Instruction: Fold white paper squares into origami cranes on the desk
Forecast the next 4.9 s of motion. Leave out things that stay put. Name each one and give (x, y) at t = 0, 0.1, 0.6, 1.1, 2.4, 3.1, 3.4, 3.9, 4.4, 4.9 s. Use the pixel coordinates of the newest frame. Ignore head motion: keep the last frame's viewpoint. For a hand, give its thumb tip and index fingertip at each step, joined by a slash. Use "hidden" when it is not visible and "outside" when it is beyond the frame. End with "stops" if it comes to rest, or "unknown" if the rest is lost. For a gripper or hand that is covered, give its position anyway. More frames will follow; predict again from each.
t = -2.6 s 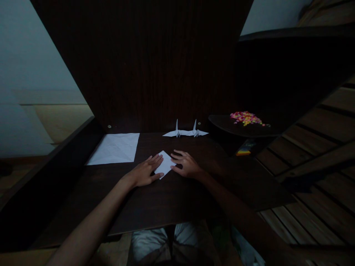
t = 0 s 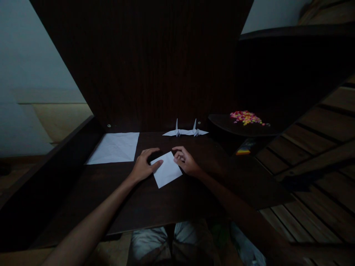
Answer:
folded white origami paper: (166, 169) (167, 171) (163, 168) (167, 172) (171, 168) (174, 160) (170, 162) (170, 163) (170, 164) (167, 158)
left hand: (162, 161)/(159, 151) (163, 162)/(163, 157) (160, 158)/(158, 160) (163, 161)/(160, 164) (164, 163)/(163, 162) (163, 159)/(162, 157) (162, 159)/(161, 157) (160, 155)/(161, 151) (163, 160)/(160, 149) (165, 162)/(165, 156)
right hand: (174, 160)/(173, 150) (173, 161)/(171, 152) (172, 161)/(173, 163) (173, 158)/(173, 161) (176, 155)/(175, 158) (181, 149)/(181, 151) (178, 153)/(179, 154) (177, 152)/(178, 147) (176, 153)/(177, 150) (175, 158)/(178, 145)

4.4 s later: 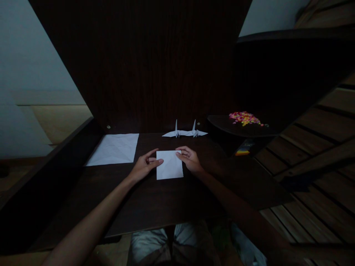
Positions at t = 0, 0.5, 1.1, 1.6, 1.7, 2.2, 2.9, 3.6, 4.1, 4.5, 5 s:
left hand: (163, 161)/(160, 150) (164, 163)/(165, 157) (163, 163)/(161, 151) (156, 166)/(162, 153) (157, 166)/(162, 151) (159, 164)/(162, 151) (164, 166)/(164, 157) (164, 169)/(164, 158) (163, 171)/(165, 165) (165, 175)/(166, 164) (165, 178)/(171, 169)
right hand: (176, 154)/(177, 151) (174, 159)/(177, 146) (173, 160)/(173, 153) (176, 157)/(177, 149) (176, 156)/(177, 149) (175, 158)/(175, 150) (172, 162)/(172, 154) (183, 162)/(174, 158) (176, 166)/(172, 162) (177, 167)/(172, 165) (176, 164)/(172, 162)

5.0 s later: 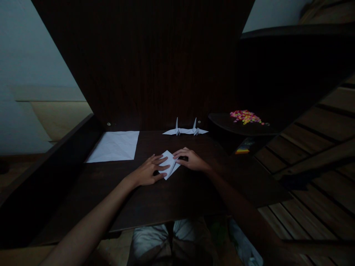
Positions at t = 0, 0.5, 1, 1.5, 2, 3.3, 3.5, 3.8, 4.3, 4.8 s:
right hand: (176, 162)/(173, 160) (171, 162)/(170, 162) (170, 172)/(169, 162) (173, 175)/(169, 162) (171, 177)/(169, 162) (170, 177)/(168, 163) (171, 174)/(169, 163) (170, 175)/(168, 164) (170, 174)/(168, 164) (169, 171)/(168, 165)

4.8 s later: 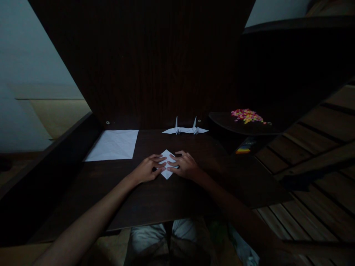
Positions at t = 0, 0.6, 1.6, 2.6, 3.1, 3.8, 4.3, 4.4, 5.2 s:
left hand: (165, 169)/(168, 166) (164, 171)/(162, 151) (164, 170)/(164, 162) (165, 169)/(166, 165) stops
right hand: (168, 170)/(167, 164) (169, 170)/(165, 163) (170, 175)/(164, 167) (167, 175)/(162, 169) (169, 178)/(164, 174) (167, 183)/(164, 178) stops

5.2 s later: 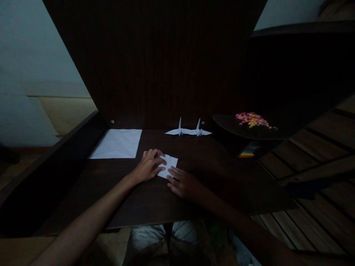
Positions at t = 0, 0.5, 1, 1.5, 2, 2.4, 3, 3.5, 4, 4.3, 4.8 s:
left hand: (165, 168)/(166, 166) (162, 165)/(165, 161) (162, 164)/(163, 158) (161, 163)/(164, 157) (162, 165)/(162, 157) (163, 165)/(162, 158) (158, 161)/(159, 155) (162, 167)/(168, 166) unknown
right hand: (169, 186)/(166, 178) (169, 186)/(166, 179) (169, 186)/(164, 176) (168, 186)/(165, 176) (167, 185)/(165, 176) (167, 186)/(164, 175) (166, 185)/(163, 174) (167, 186)/(164, 175) (176, 182)/(169, 178) (176, 183)/(169, 181) (173, 187)/(169, 184)

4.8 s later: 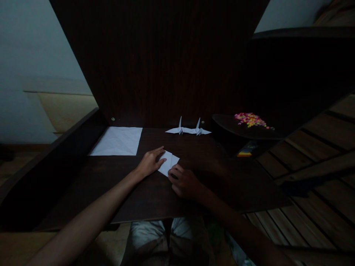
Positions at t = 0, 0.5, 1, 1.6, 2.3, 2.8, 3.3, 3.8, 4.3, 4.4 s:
folded white origami paper: (169, 163) (165, 163) (164, 163) (165, 163) (167, 162) (169, 161) (168, 157) (170, 165) (171, 173) (171, 174)
left hand: (166, 160)/(167, 152) (165, 157)/(164, 149) (161, 154)/(160, 149) (162, 159)/(162, 159) (165, 163)/(168, 161) (170, 176)/(173, 155) (168, 159)/(166, 162) (168, 162)/(168, 164) (169, 166)/(172, 166) (170, 169)/(171, 167)
right hand: (173, 185)/(169, 182) (171, 166)/(166, 165) (168, 168)/(164, 162) (167, 168)/(163, 160) (175, 160)/(170, 154) (175, 155)/(174, 155) (177, 153)/(175, 150) (176, 156)/(172, 152) (176, 159)/(170, 160) (176, 160)/(170, 157)

